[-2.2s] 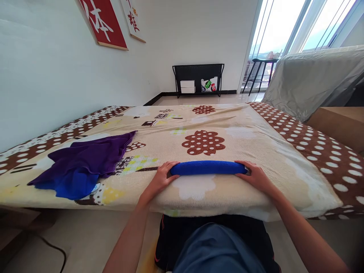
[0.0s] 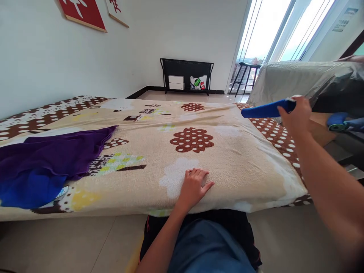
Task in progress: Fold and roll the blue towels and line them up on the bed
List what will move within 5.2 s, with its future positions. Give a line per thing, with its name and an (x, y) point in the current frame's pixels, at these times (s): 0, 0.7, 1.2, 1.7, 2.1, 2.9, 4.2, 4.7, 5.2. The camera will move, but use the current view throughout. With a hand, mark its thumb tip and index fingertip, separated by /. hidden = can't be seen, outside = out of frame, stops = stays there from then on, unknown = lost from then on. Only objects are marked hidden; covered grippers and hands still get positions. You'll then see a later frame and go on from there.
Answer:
rolled blue towel: (268, 110) (262, 136) (259, 136) (262, 132) stops
purple towel: (57, 153) (57, 153) (57, 153) (54, 152) (79, 150) (166, 155) (203, 163) (212, 173) (205, 163)
left hand: (214, 183)/(210, 175) (212, 182)/(211, 177) (195, 181)/(198, 174) (86, 162)/(86, 159) (133, 137)/(133, 134) (189, 165)/(196, 157) (121, 146)/(126, 143) (78, 145)/(76, 141) (129, 148)/(130, 145)
right hand: (276, 108)/(291, 100) (266, 146)/(274, 146) (264, 149)/(274, 143) (268, 148)/(281, 143) (258, 141)/(265, 133) (196, 162)/(197, 165) (280, 143)/(276, 139) unknown

